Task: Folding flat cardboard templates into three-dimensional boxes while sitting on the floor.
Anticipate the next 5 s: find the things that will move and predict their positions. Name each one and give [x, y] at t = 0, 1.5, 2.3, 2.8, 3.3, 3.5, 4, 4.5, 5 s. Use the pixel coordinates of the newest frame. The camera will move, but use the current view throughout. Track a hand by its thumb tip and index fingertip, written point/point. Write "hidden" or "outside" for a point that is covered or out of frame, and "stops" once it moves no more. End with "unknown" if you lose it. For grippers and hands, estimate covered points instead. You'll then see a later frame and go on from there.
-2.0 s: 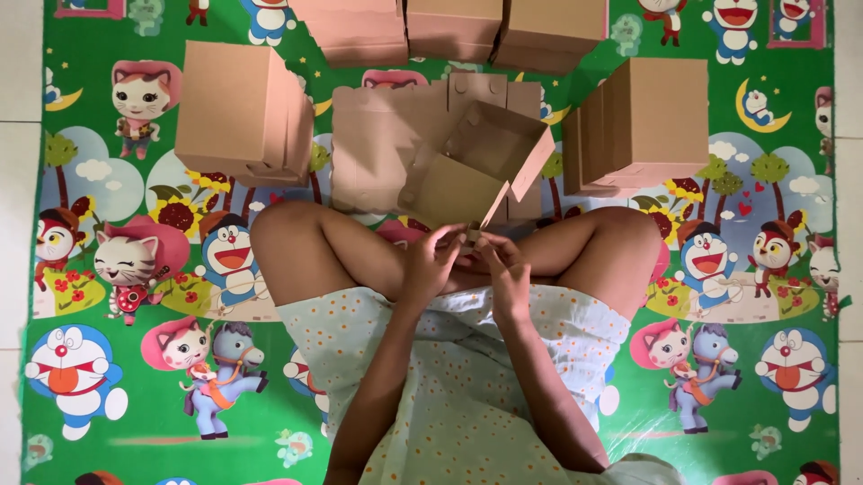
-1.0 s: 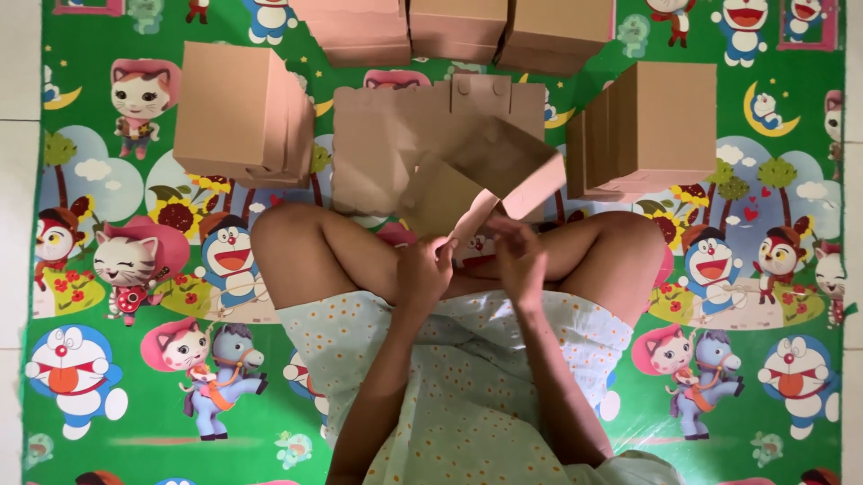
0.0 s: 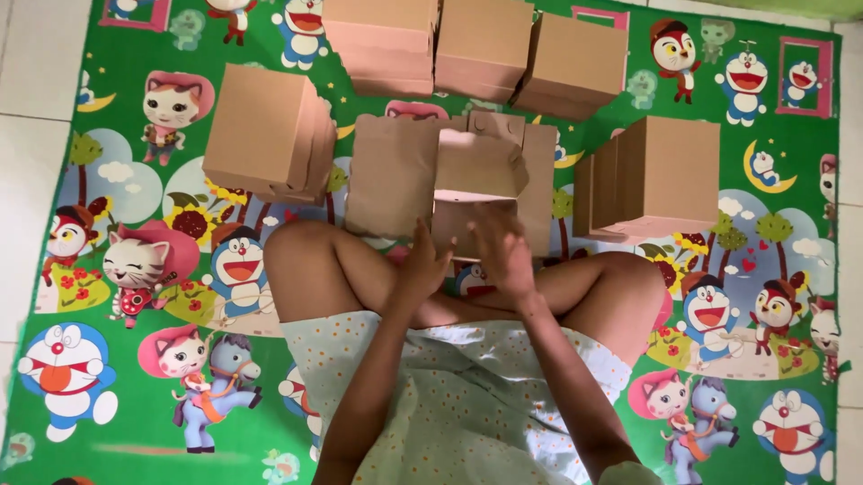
small brown cardboard box with lid: [476, 195] [456, 195] [462, 219] [453, 221] [453, 229] [451, 227] [452, 218] [516, 110] [493, 11]
left hand: [452, 244]/[415, 218] [428, 156]/[411, 148] [404, 231]/[420, 184] [418, 235]/[410, 206] [425, 252]/[409, 214] [416, 243]/[404, 206] [439, 222]/[412, 200] [446, 181]/[424, 152] [450, 234]/[418, 186]
right hand: [460, 220]/[481, 213] [501, 163]/[507, 146] [512, 228]/[494, 194] [494, 247]/[486, 222] [483, 259]/[482, 233] [479, 268]/[477, 230] [476, 242]/[489, 215] [556, 112]/[573, 110] [505, 43]/[537, 2]

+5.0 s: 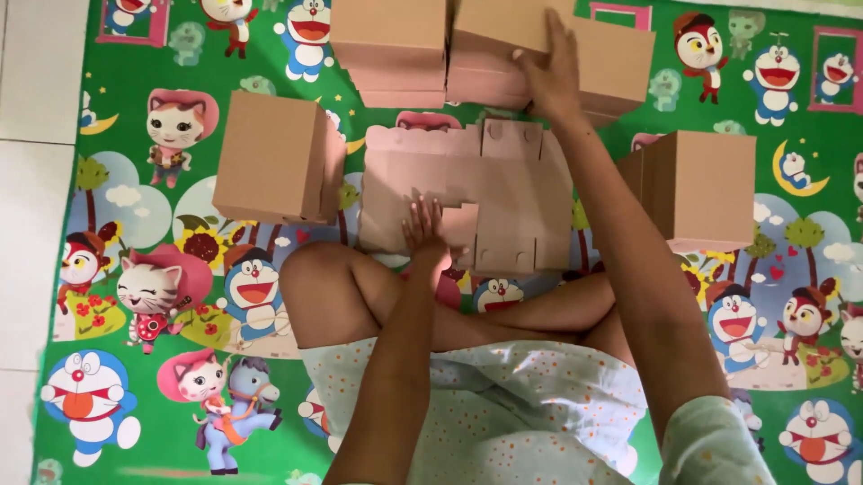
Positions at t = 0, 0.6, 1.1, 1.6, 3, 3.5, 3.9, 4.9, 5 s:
left hand: [464, 251]/[431, 203] [463, 254]/[433, 204] [467, 252]/[446, 216] [465, 267]/[452, 238] [496, 259]/[460, 234] [494, 251]/[458, 229] [478, 256]/[464, 245] [466, 272]/[470, 224] [466, 265]/[469, 227]
right hand: [522, 59]/[558, 14] [532, 125]/[552, 96] [539, 218]/[556, 206] [507, 226]/[523, 213] [527, 267]/[512, 239] [530, 192]/[519, 160] [521, 210]/[501, 181] [525, 227]/[541, 217] [526, 230]/[544, 220]

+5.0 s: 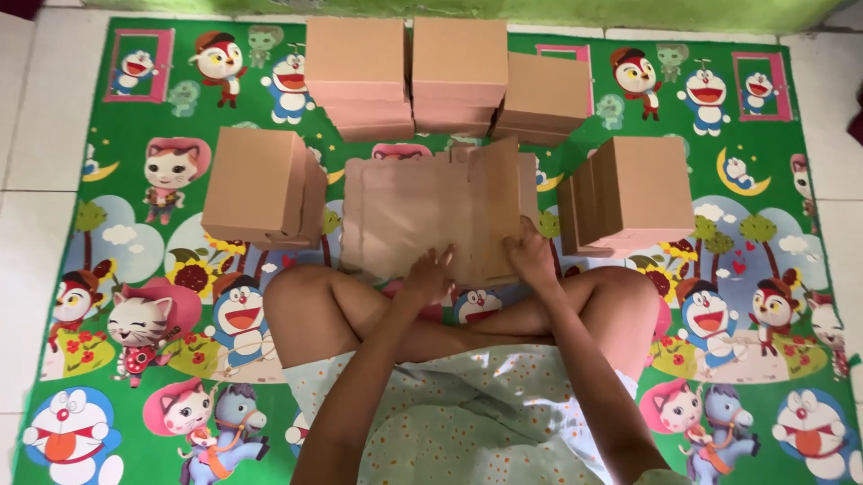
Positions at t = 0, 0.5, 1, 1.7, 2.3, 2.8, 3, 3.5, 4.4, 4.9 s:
left hand: [452, 282]/[451, 247] [429, 233]/[423, 215] [431, 266]/[439, 239] [447, 292]/[437, 247] [455, 292]/[440, 255] [437, 279]/[423, 245] [402, 245]/[380, 227] [399, 253]/[391, 229] [392, 248]/[378, 224] [385, 244]/[386, 219]
right hand: [501, 241]/[518, 231] [430, 257]/[439, 232] [469, 308]/[459, 261] [457, 206]/[448, 185] [443, 210]/[428, 185] [432, 246]/[442, 224] [430, 232]/[446, 204] [499, 233]/[498, 225] [508, 225]/[508, 204] [488, 245]/[494, 212]

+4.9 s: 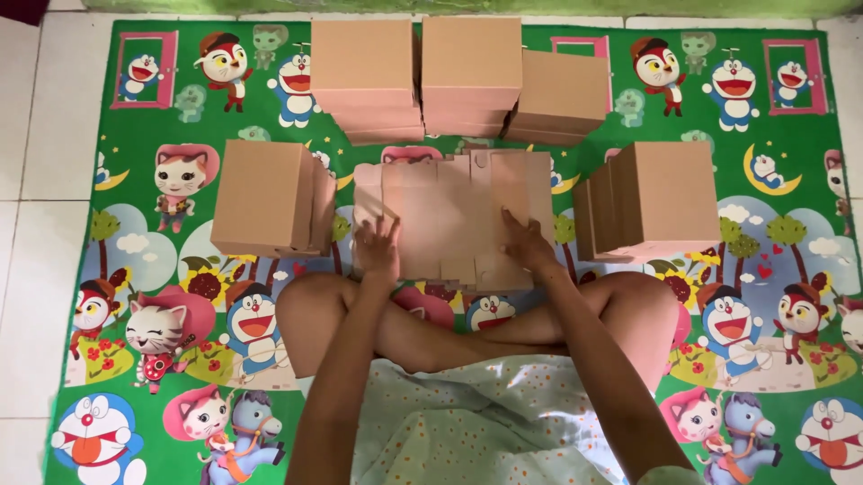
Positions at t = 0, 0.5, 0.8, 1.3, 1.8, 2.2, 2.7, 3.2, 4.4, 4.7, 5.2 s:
flat die-cut cardboard template: [448, 218] [454, 221] [452, 219] [453, 216] [452, 220] [452, 211] [475, 211] [480, 209] [497, 220] [506, 215] [487, 218]
left hand: [394, 241]/[395, 216] [409, 252]/[399, 194] [390, 246]/[390, 216] [385, 253]/[391, 239] [394, 220]/[393, 224] [394, 227]/[376, 213] [444, 225]/[432, 197] [495, 233]/[473, 190] [488, 311]/[478, 263] [487, 302]/[482, 257] [495, 291]/[481, 237]
right hand: [499, 243]/[505, 208] [502, 248]/[505, 209] [500, 247]/[504, 205] [502, 244]/[507, 202] [500, 245]/[506, 203] [497, 239]/[510, 194] [494, 241]/[512, 194] [493, 236]/[513, 194] [499, 252]/[528, 196] [512, 249]/[543, 200] [513, 267]/[527, 237]

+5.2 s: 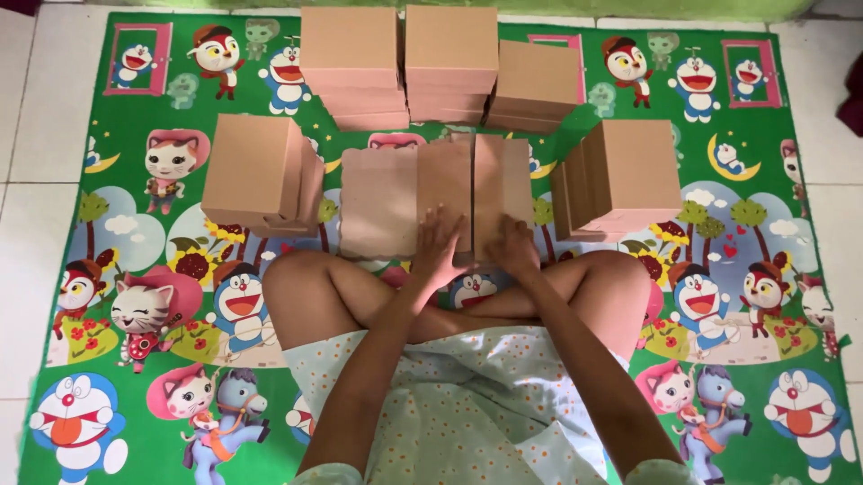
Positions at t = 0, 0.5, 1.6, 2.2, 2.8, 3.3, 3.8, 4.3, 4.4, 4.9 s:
flat die-cut cardboard template: [465, 197] [458, 198] [441, 191] [439, 200] [443, 208] [443, 211] [442, 209] [437, 203] stops
left hand: [473, 264]/[460, 213] [413, 238]/[393, 217] [460, 227]/[467, 215] [455, 239]/[469, 220] [469, 281]/[454, 241] [460, 289]/[454, 244] [459, 289]/[449, 243] [425, 279]/[445, 236] [415, 273]/[443, 236] [430, 258]/[434, 227]
right hand: [490, 243]/[502, 216] [496, 247]/[501, 229] [519, 218]/[530, 216] [480, 254]/[474, 224] [491, 245]/[489, 221] [486, 252]/[472, 222] [479, 243]/[449, 226] [503, 261]/[493, 226] [504, 254]/[495, 225] [501, 254]/[493, 225]

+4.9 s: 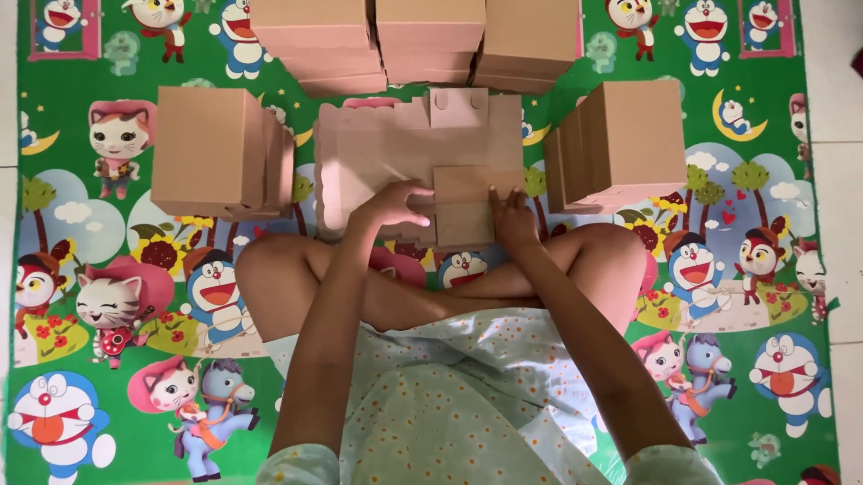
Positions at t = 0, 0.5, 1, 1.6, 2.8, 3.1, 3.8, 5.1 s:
left hand: [428, 223]/[432, 189] [407, 229]/[423, 185] [407, 230]/[419, 189] [420, 205]/[410, 166] [382, 229]/[406, 188] [385, 197]/[395, 179] [383, 193]/[384, 167] [384, 191]/[345, 177]
right hand: [503, 215]/[494, 184] [502, 216]/[494, 184] [501, 214]/[495, 183] [478, 212]/[483, 191] [438, 213]/[410, 193] [442, 209]/[413, 188] [431, 235]/[409, 183] [415, 231]/[399, 193]

